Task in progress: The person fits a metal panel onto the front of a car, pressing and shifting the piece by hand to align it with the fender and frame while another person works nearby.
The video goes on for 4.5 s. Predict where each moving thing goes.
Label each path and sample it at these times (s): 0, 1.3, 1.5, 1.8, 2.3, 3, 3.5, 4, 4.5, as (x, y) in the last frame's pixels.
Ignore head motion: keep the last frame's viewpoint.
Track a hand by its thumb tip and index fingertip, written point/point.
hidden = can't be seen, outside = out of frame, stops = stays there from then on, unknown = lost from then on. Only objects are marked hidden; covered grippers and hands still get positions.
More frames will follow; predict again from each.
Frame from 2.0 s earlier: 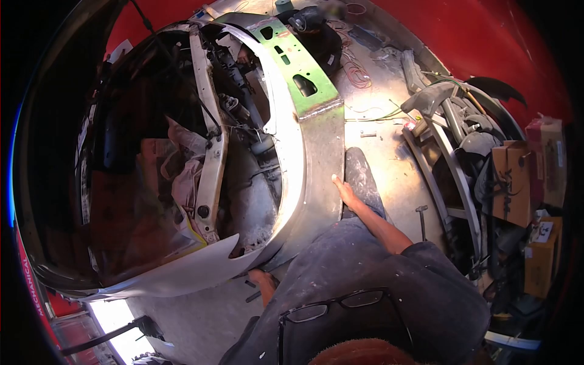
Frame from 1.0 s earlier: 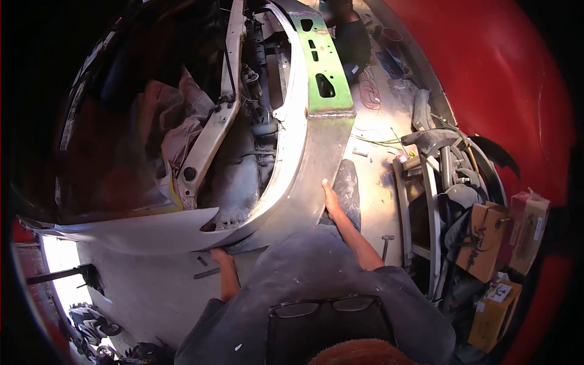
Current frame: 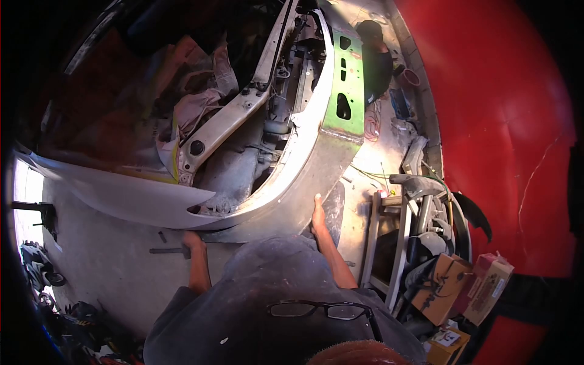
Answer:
left hand: (186, 224)/(190, 223) (186, 222)/(188, 219) (186, 222)/(189, 220) (185, 222)/(188, 220) (186, 223)/(190, 223) (175, 234)/(178, 234) (173, 238)/(178, 239) (171, 244)/(175, 247) (172, 235)/(177, 237)

